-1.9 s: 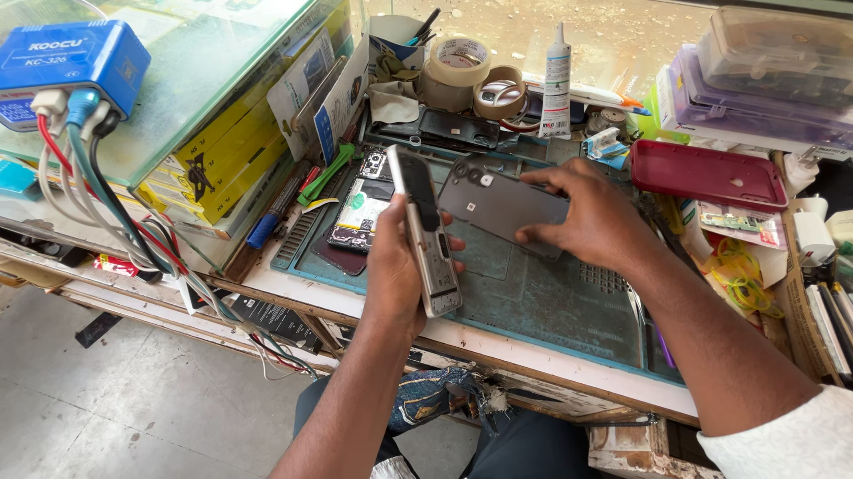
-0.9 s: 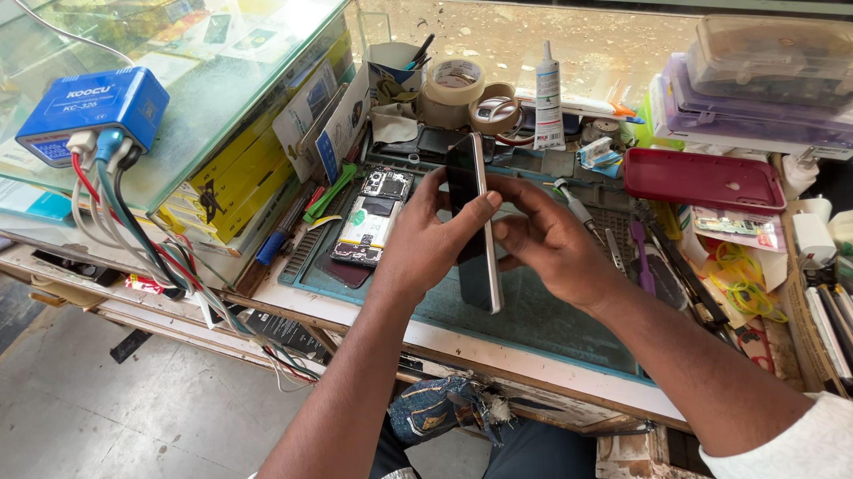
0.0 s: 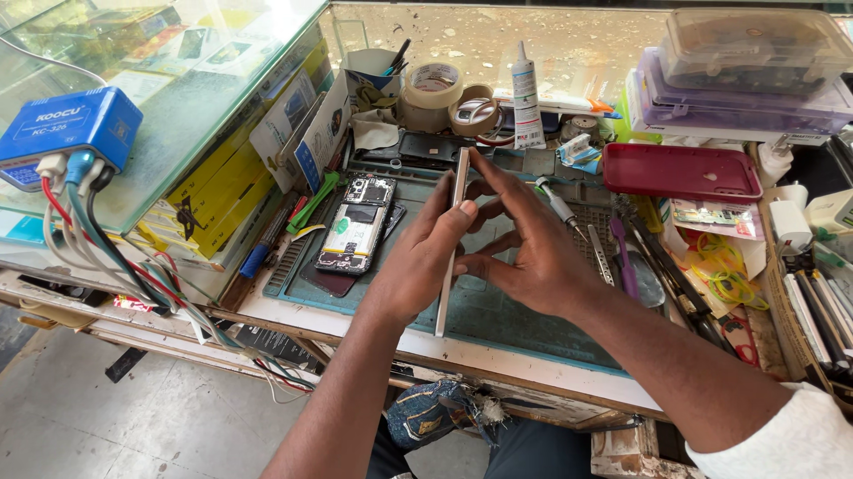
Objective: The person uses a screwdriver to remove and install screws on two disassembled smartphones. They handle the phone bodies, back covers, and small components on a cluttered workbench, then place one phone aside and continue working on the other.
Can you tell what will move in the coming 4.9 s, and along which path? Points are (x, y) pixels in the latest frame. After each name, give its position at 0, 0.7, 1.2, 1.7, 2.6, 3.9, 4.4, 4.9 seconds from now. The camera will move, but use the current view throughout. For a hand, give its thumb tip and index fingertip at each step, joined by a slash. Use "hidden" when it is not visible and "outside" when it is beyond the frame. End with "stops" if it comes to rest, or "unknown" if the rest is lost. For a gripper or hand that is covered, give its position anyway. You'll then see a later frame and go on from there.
silver-framed smartphone: (452, 242) (449, 242) (476, 234) (464, 271) (450, 271) (404, 382) (443, 274) (463, 265)
left hand: (467, 205)/(453, 169) (471, 243)/(441, 159) (488, 285)/(459, 158) (443, 252)/(414, 260) (421, 290)/(406, 281) (431, 418)/(433, 336) (451, 248)/(462, 236) (479, 244)/(471, 230)
right hand: (456, 270)/(478, 149) (490, 227)/(479, 149) (501, 194)/(477, 209) (488, 202)/(480, 222) (493, 207)/(490, 213) (626, 191)/(627, 173) (780, 288)/(753, 280) (758, 312)/(776, 298)

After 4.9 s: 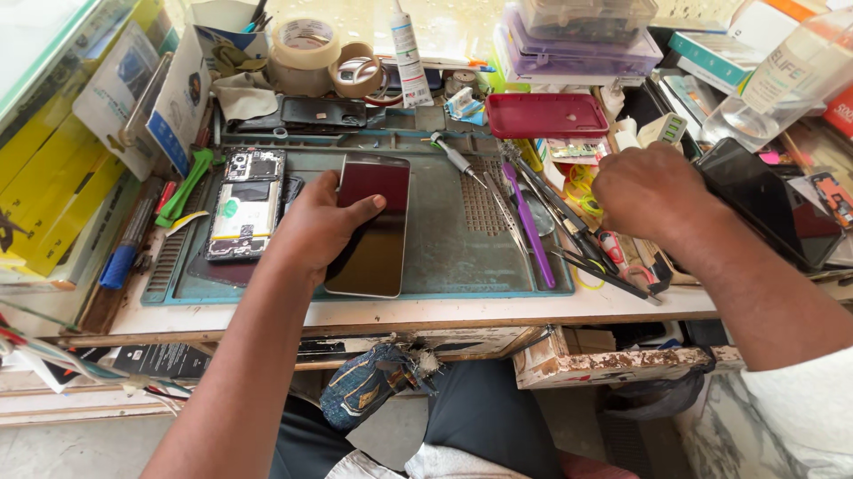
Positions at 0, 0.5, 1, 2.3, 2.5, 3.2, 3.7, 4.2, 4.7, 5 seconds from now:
yellow rubber band: hidden (545, 177) (382, 174) (424, 110) (417, 116) (431, 119) hidden hidden hidden (425, 102)
left hand: (382, 200)/(370, 189) (388, 218)/(352, 172) (387, 186)/(385, 184) (404, 115)/(415, 97) (409, 105)/(418, 94) (416, 129)/(418, 122) (423, 128)/(425, 127) (419, 133)/(413, 138) (425, 119)/(424, 131) (419, 127)/(409, 129)
right hand: (616, 216)/(626, 202) (546, 180)/(554, 175) (403, 180)/(404, 173) (437, 131)/(435, 121) (438, 144)/(437, 135) (433, 124)/(435, 107) (430, 119)/(427, 108) (429, 127)/(443, 142) (447, 110)/(438, 116) (436, 113)/(433, 102)

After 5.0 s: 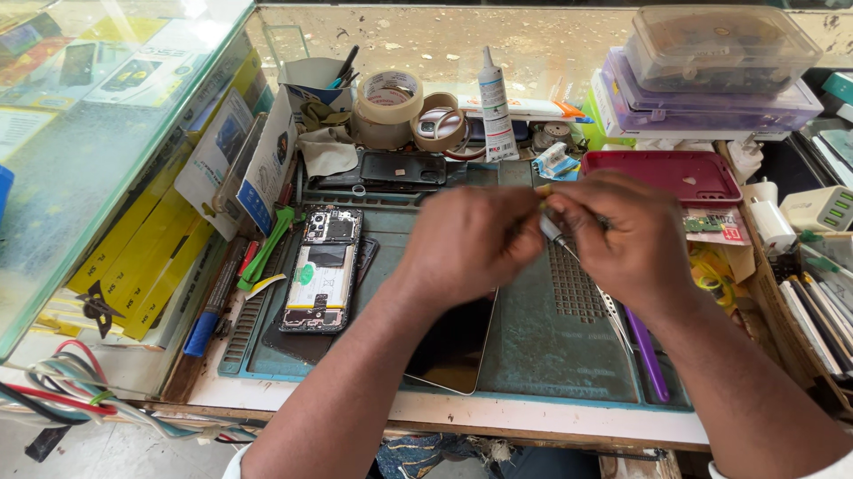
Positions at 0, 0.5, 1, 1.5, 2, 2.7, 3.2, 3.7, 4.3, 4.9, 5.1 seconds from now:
yellow rubber band: (544, 192) (545, 206) (546, 220) (544, 221) (542, 218) (543, 214) (512, 218) (530, 213) (542, 206) (536, 208) (500, 194)
left hand: (536, 222)/(522, 221) (534, 223)/(523, 212) (537, 220)/(535, 209) (532, 224)/(529, 218) (527, 221)/(534, 216) (530, 215)/(536, 213) (473, 185)/(469, 180) (506, 201)/(507, 194) (534, 212)/(533, 200) (514, 205)/(506, 201) (439, 152)/(432, 151)
right hand: (556, 203)/(554, 191) (541, 235)/(571, 235) (540, 234)/(571, 236) (544, 236)/(555, 230) (542, 235)/(554, 225) (549, 229)/(559, 219) (547, 254)/(573, 268) (546, 250)/(571, 261) (548, 221)/(550, 202) (576, 214)/(566, 236) (567, 235)/(561, 256)

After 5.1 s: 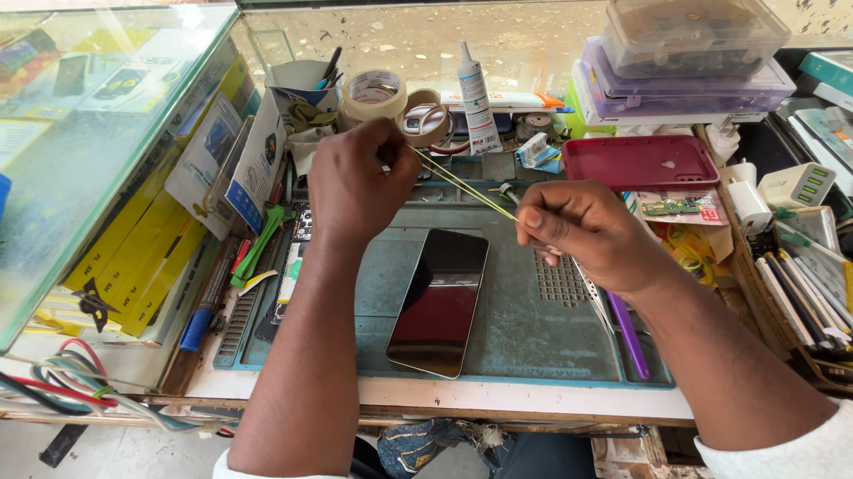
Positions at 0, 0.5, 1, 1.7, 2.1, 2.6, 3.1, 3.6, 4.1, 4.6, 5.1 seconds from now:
silver-framed smartphone: (439, 302) (439, 302) (470, 294) (463, 312) (445, 297) (440, 282) (599, 410) outside outside outside outside
grey phone back cover: hidden hidden hidden (489, 308) hidden hidden hidden hidden hidden outside outside
yellow rubber band: (465, 185) (509, 194) (510, 200) (520, 239) (477, 230) (446, 266) (625, 398) outside outside outside outside
worn wooden drawer: hidden hidden outside outside outside outside (806, 474) outside outside stops
left hand: (406, 148)/(400, 147) (503, 303)/(434, 246) (494, 340)/(440, 267) (479, 351)/(511, 241) (482, 311)/(445, 240) (486, 294)/(439, 234) (639, 404)/(633, 350) outside/(813, 468) outside outside/(677, 471) (611, 465)/(620, 447)
right hand: (528, 221)/(525, 242) (523, 200)/(510, 202) (504, 221)/(499, 204) (535, 212)/(491, 208) (555, 250)/(516, 229) (553, 298)/(540, 267) outside/(746, 452) outside outside outside outside

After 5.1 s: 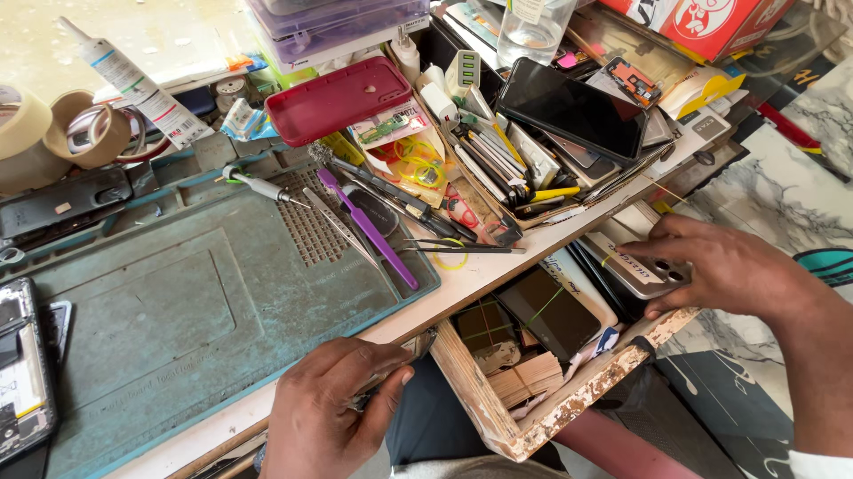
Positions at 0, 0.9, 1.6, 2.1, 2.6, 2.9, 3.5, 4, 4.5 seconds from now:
silver-framed smartphone: (634, 261) (611, 272) hidden hidden hidden hidden hidden hidden hidden
grey phone back cover: (634, 261) (611, 272) hidden hidden hidden hidden hidden hidden hidden
worn wooden drawer: (566, 333) (566, 333) (576, 350) (527, 289) stops
opened smartphone with exposed battery: (20, 370) (20, 370) (20, 370) outside (15, 373) (3, 377) (237, 314) (245, 316) (247, 316)
left hand: (400, 379)/(400, 360) (411, 388)/(408, 361) (252, 385)/(242, 376) (83, 380)/outside (82, 377)/outside (66, 377)/outside (258, 359)/(172, 264) (243, 374)/(209, 274) (263, 356)/(195, 278)
right hand: (657, 315)/(630, 249) (628, 313)/(596, 243) (592, 351)/(590, 315) (479, 289)/(488, 242) (414, 296)/(409, 287) (400, 308)/(395, 301) (406, 216)/(400, 207) (440, 199)/(432, 188) (440, 207)/(429, 194)

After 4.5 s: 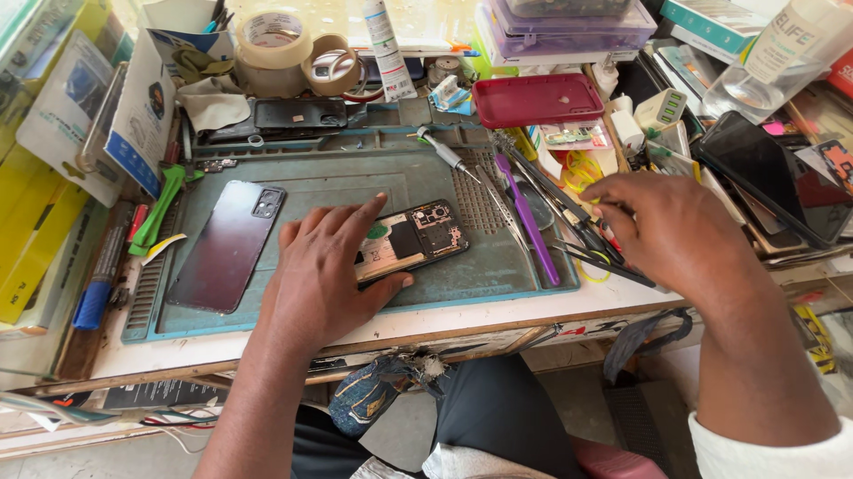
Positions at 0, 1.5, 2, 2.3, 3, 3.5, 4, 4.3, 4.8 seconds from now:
black smartphone with blue lock screen: (770, 173) (770, 173) (760, 166) (771, 160) (792, 153) (778, 160) (820, 193) stops
silver precision screwdriver: (448, 156) (448, 156) (448, 156) (448, 156) (448, 156) (448, 156) (448, 156) (444, 155) (426, 139)
left hand: (402, 282)/(379, 194) (407, 288)/(388, 207) (424, 322)/(387, 205) (426, 328)/(391, 209) (424, 320)/(388, 212) (423, 317)/(386, 213) (415, 303)/(380, 208) (363, 241)/(345, 200) (383, 300)/(360, 209)
right hand: (603, 210)/(595, 196) (483, 159)/(497, 112) (743, 213)/(802, 151) (743, 210)/(802, 156) (745, 195)/(837, 143) (738, 207)/(802, 149) (628, 176)/(639, 146) (454, 179)/(457, 159) (429, 157)/(406, 93)

